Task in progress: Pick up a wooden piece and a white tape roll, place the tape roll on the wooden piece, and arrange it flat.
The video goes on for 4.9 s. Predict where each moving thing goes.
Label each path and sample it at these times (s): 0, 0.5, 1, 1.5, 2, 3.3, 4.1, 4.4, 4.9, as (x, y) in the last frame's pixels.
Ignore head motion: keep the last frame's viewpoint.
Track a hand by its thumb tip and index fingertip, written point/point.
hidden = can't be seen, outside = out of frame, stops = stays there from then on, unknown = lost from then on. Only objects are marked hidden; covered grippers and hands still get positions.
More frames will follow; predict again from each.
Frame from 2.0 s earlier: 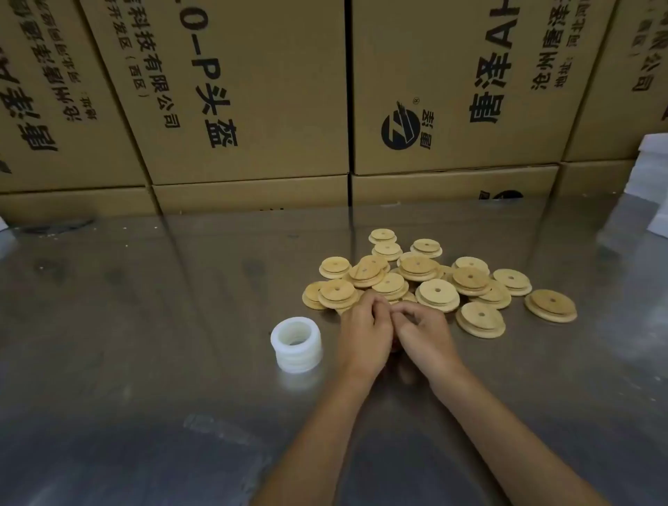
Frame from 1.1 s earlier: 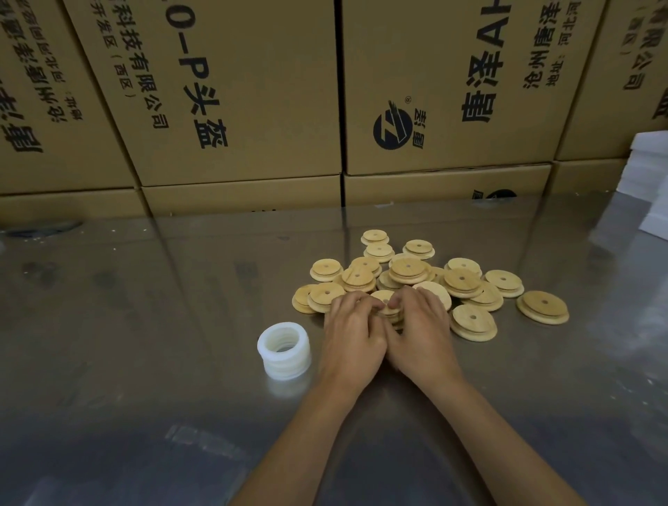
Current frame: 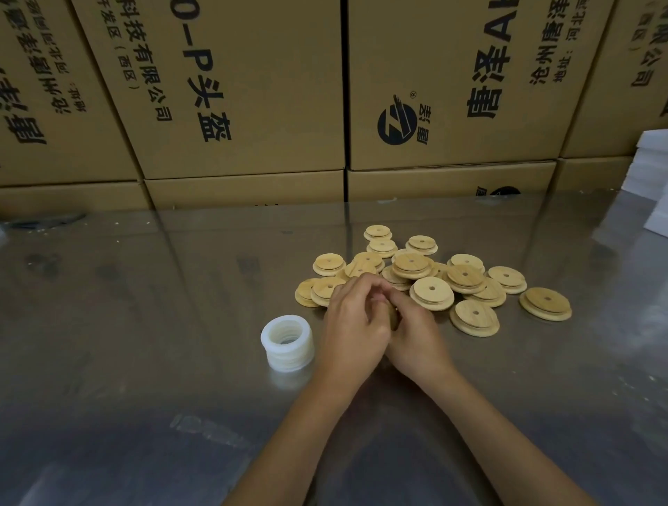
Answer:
white translucent ring: (286, 332) (286, 332) (293, 328) (301, 312) (301, 297) (371, 306) (375, 311) (378, 309) (380, 305)
left hand: (375, 305)/(393, 291) (364, 299)/(383, 288) (285, 327)/(309, 329) (294, 298)/(298, 299) (298, 280)/(300, 294) (363, 289)/(372, 283) (357, 296)/(366, 295) (355, 299)/(366, 298) (355, 303)/(363, 286)
right hand: (367, 318)/(365, 293) (370, 319)/(364, 298) (365, 314)/(373, 303) (367, 311)/(374, 298) (369, 312)/(373, 297) (387, 305)/(365, 299) (388, 298)/(368, 297) (390, 297)/(370, 296) (393, 295)/(377, 292)

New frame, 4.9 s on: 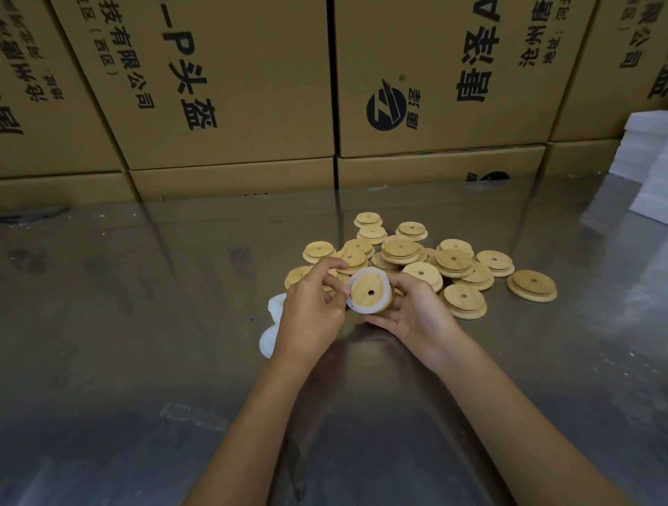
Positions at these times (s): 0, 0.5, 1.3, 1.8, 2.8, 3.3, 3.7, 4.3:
round wooden lid with hole: (372, 291) (370, 294) (368, 298) (371, 291) (372, 286) (371, 276) (371, 273) (367, 286)
white translucent ring: (368, 290) (367, 292) (366, 295) (370, 289) (371, 284) (370, 273) (369, 271) (367, 288)
left hand: (344, 289)/(352, 271) (352, 288)/(360, 274) (360, 299)/(377, 272) (353, 289)/(366, 273) (346, 284)/(355, 275) (348, 272)/(347, 274) (352, 270)/(355, 270) (350, 276)/(357, 261)
right hand: (381, 280)/(366, 278) (380, 280)/(362, 280) (373, 289)/(359, 281) (376, 280)/(366, 273) (377, 276)/(366, 269) (379, 268)/(366, 259) (380, 268)/(367, 255) (362, 277)/(359, 270)

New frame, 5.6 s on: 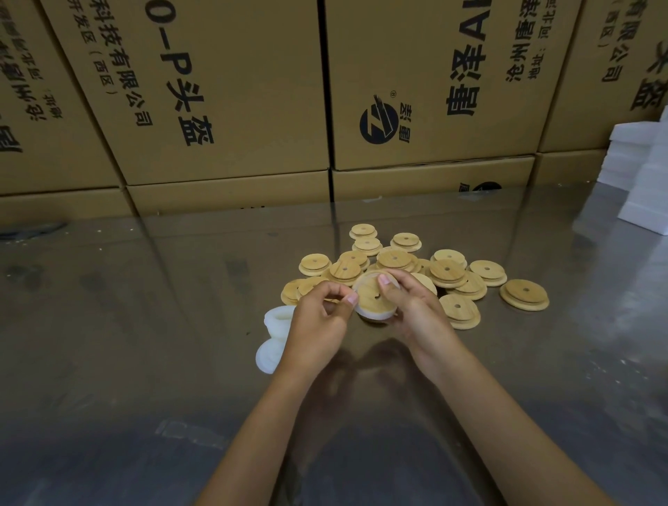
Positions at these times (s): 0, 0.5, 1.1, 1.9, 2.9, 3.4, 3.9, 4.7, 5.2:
white translucent ring: (375, 296) (374, 289) (375, 300) (383, 302) (373, 303) (370, 293) (366, 304) (372, 282) (367, 294)
left hand: (353, 292)/(356, 298) (362, 299)/(356, 306) (348, 291)/(349, 301) (356, 300)/(357, 311) (348, 293)/(353, 304) (352, 295)/(355, 303) (347, 287)/(347, 294) (358, 295)/(357, 298) (347, 289)/(344, 288)
right hand: (379, 278)/(369, 277) (381, 276)/(373, 274) (361, 284)/(357, 282) (379, 284)/(366, 285) (377, 288)/(363, 284) (374, 291)/(365, 278) (361, 299)/(363, 301) (373, 282)/(369, 273) (364, 292)/(361, 283)

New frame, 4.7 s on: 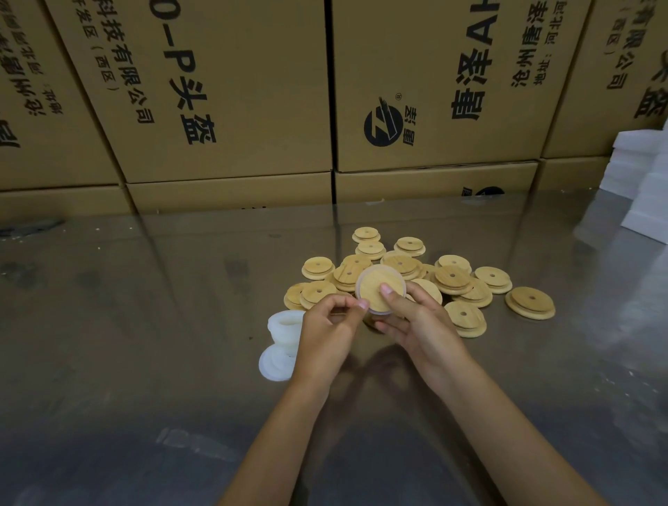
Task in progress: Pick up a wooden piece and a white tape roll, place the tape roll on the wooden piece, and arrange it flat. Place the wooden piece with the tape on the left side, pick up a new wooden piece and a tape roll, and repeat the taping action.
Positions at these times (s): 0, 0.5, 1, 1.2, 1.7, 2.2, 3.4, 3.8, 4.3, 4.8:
round wooden lid with hole: (380, 289) (375, 301) (376, 295) (377, 295) (377, 293) (350, 278) (217, 302) stops
white translucent ring: (380, 289) (375, 302) (376, 296) (377, 296) (377, 292) (350, 276) (217, 302) stops
round wooden lid with hole: (318, 292) (318, 292) (318, 292) (318, 292) (318, 292) (318, 292) (318, 292) (318, 292) (324, 293) (336, 302)
left hand: (365, 302)/(363, 304) (353, 296)/(350, 294) (358, 296)/(358, 300) (361, 301)/(356, 301) (370, 311)/(359, 298) (337, 280)/(336, 273) (225, 312)/(196, 297) (310, 299)/(310, 288) (336, 319)/(335, 302) (344, 323)/(330, 288)
right hand: (380, 288)/(375, 279) (371, 299)/(367, 289) (373, 298)/(370, 284) (374, 297)/(370, 287) (377, 306)/(377, 270) (375, 301)/(372, 273) (371, 305)/(368, 291) (370, 306)/(363, 295) (369, 307)/(362, 298) (372, 313)/(363, 306)

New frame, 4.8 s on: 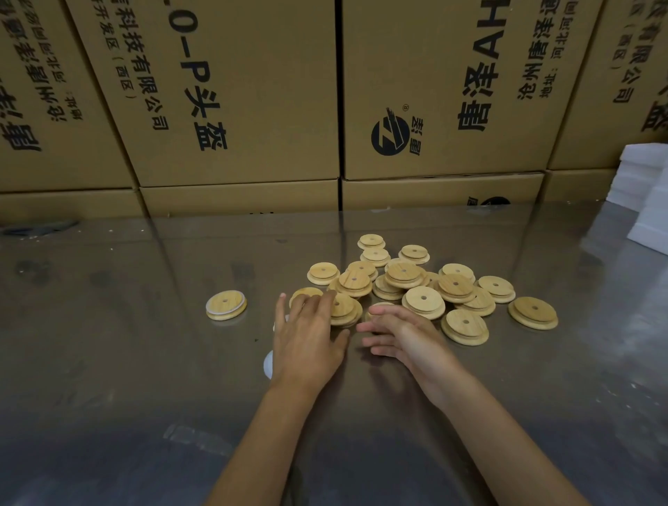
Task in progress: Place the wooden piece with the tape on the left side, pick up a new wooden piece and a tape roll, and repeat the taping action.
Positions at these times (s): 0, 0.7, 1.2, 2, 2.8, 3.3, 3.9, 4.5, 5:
round wooden lid with hole: (340, 307) (364, 308) (379, 311) (381, 313) (365, 328) stops
white translucent ring: (290, 325) (290, 325) (290, 325) (294, 312) (352, 315) (350, 318) (358, 321) (354, 324) (360, 322)
left hand: (348, 328)/(335, 293) (372, 322)/(368, 314) (377, 316)/(369, 282) (279, 304)/(289, 297) (348, 300)/(360, 289) (340, 304)/(360, 297) (339, 306)/(364, 289) (349, 308)/(359, 302) (349, 308)/(349, 301)
right hand: (375, 319)/(367, 311) (374, 303)/(357, 307) (370, 314)/(366, 303) (372, 313)/(374, 302) (359, 319)/(347, 318) (357, 325)/(348, 329) (362, 315)/(350, 320) (363, 318)/(351, 327) (366, 317)/(351, 322)

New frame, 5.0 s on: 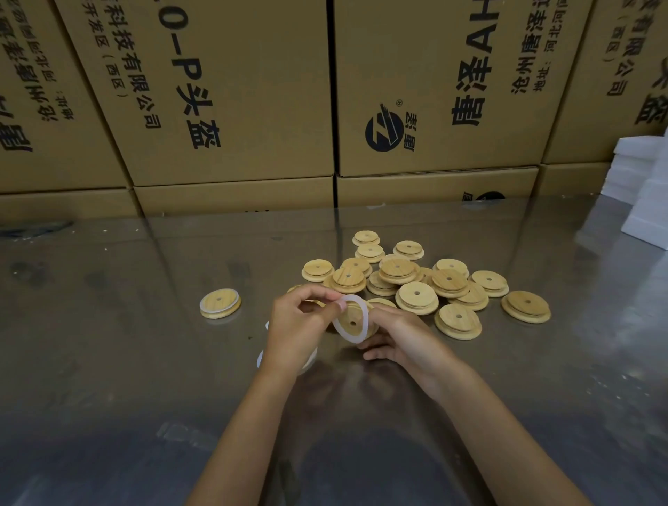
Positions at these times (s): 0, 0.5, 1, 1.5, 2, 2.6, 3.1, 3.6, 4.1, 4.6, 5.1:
round wooden lid with hole: (357, 321) (359, 320) (360, 318) (362, 317) (362, 320) (361, 325) (365, 313) (370, 305) (378, 299) (371, 298) (367, 314)
white translucent ring: (351, 318) (352, 319) (354, 318) (355, 317) (354, 318) (360, 324) (364, 312) (368, 303) (375, 297) (368, 295) (365, 315)
left hand: (342, 304)/(341, 298) (337, 306)/(353, 300) (337, 304)/(345, 296) (339, 305)/(346, 297) (341, 307)/(351, 301) (348, 310)/(361, 306) (345, 300)/(345, 301) (346, 301)/(347, 300) (355, 303)/(356, 301) (353, 300)/(347, 304) (348, 300)/(351, 300)
right hand: (359, 313)/(343, 318) (364, 313)/(349, 317) (366, 310)/(351, 317) (364, 308)/(351, 315) (364, 307)/(351, 313) (357, 297)/(344, 309) (367, 291)/(348, 294) (381, 281)/(357, 287) (392, 276)/(366, 280) (382, 277)/(359, 278) (354, 312)/(352, 303)

